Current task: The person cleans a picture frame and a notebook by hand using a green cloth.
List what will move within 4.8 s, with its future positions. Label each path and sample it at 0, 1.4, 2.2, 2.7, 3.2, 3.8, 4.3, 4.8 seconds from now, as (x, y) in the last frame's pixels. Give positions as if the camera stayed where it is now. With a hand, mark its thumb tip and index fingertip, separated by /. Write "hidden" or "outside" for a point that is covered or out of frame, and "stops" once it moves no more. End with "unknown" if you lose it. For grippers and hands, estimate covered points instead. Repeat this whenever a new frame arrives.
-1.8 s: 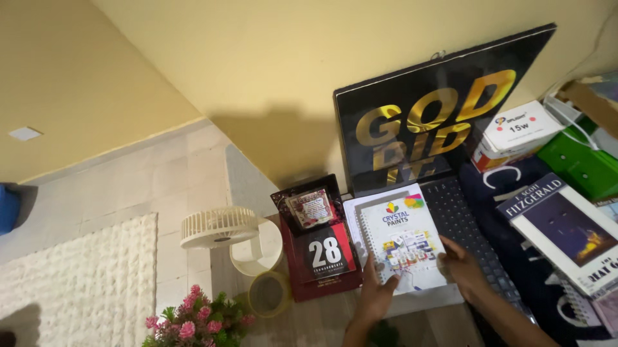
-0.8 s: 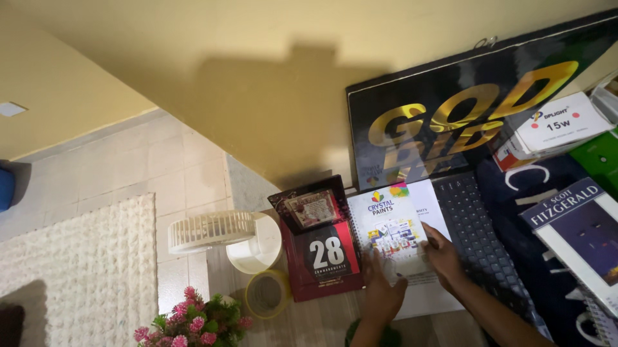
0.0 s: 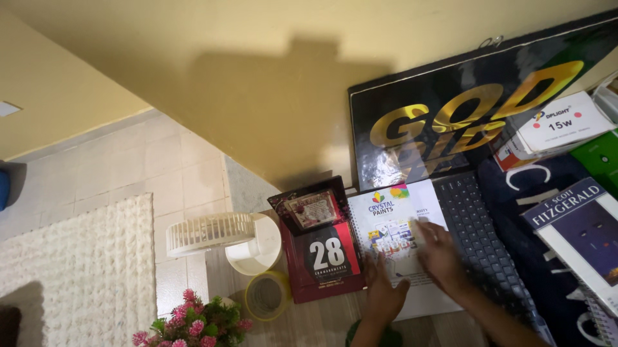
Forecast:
white Crystal Paints spiral notebook: (389, 235) (401, 245) stops
white Crystal Paints spiral notebook: (604, 319) (604, 319) (604, 319) (604, 319) (604, 319) (604, 319) (604, 319) outside
left hand: (408, 282)/(378, 253) (414, 326)/(419, 311) (379, 335)/(383, 333) outside outside outside outside outside
right hand: (420, 251)/(420, 223) (417, 325)/(409, 297) outside outside outside outside outside outside

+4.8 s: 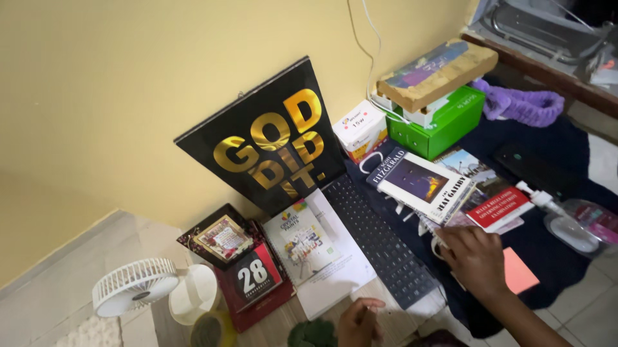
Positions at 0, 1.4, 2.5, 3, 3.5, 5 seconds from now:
white Crystal Paints spiral notebook: (446, 227) (387, 258) outside (283, 312) (335, 297) (268, 277)
green cloth: (313, 334) (313, 334) (306, 337) (307, 306) (321, 256) (313, 319)
left hand: (373, 308)/(381, 306) (351, 267)/(367, 258) outside (261, 330)/(263, 308) (307, 297)/(301, 263) (237, 309)/(229, 287)
right hand: (442, 247)/(440, 231) (392, 305)/(381, 293) outside/(306, 319) (318, 323)/(313, 289) (316, 266)/(314, 242) (333, 332)/(316, 337)

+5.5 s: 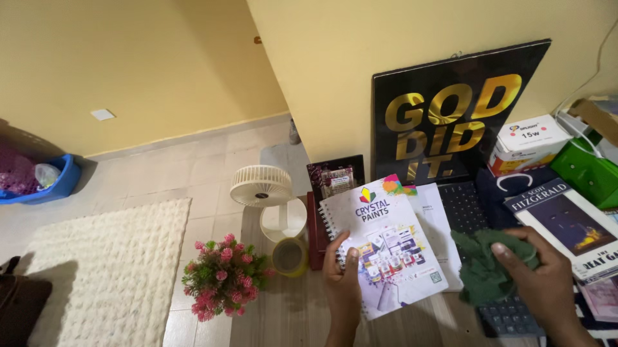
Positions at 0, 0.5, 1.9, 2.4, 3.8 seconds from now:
white Crystal Paints spiral notebook: (384, 247) (378, 247) (455, 296) (410, 266) (420, 266)
green cloth: (490, 264) (475, 268) (450, 215) (512, 240) (412, 260)
left hand: (354, 251)/(348, 235) (353, 253)/(348, 238) (420, 280)/(432, 267) (374, 263)/(379, 250) (396, 260)/(397, 238)
right hand: (496, 247)/(497, 239) (501, 249)/(488, 251) (450, 227)/(455, 212) (552, 210)/(524, 199) (413, 291)/(406, 274)

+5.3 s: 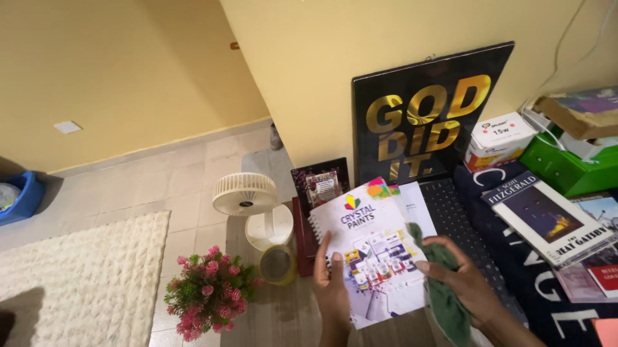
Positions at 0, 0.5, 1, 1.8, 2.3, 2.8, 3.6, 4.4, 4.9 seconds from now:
white Crystal Paints spiral notebook: (373, 253) (398, 242) (414, 278) (435, 297) (431, 299) (431, 295) (434, 295) (412, 281) (408, 283)
green cloth: (444, 284) (387, 293) (417, 249) (433, 259) (429, 278) (436, 264) (439, 262) (400, 255) (392, 269)
left hand: (337, 252)/(331, 232) (349, 238)/(362, 211) (405, 274)/(379, 226) (421, 303)/(412, 243) (417, 299)/(427, 253) (418, 302)/(429, 258) (419, 306)/(434, 265) (370, 255)/(362, 232) (358, 255)/(355, 230)
right hand: (421, 265)/(419, 248) (383, 303)/(379, 278) (420, 222)/(420, 207) (424, 231)/(416, 217) (427, 256)/(407, 237) (428, 238)/(414, 217) (428, 235)/(418, 217) (389, 260)/(382, 251) (399, 284)/(386, 285)

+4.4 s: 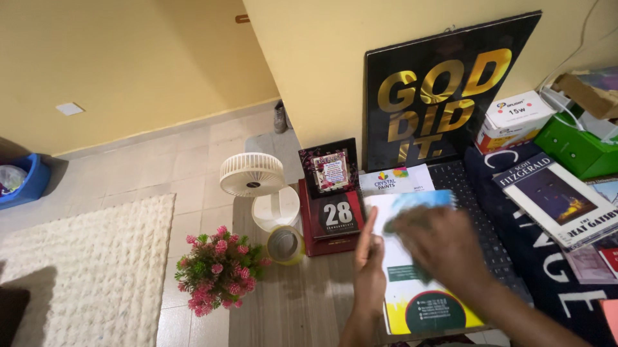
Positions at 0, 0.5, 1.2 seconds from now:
white Crystal Paints spiral notebook: (423, 262) (420, 263) (396, 245)
green cloth: (413, 236) (404, 249) (403, 266)
left hand: (381, 236)/(373, 213) (370, 235)/(367, 210) (358, 230)/(356, 208)
right hand: (401, 241)/(394, 231) (411, 264)/(398, 265) (401, 266)/(386, 256)

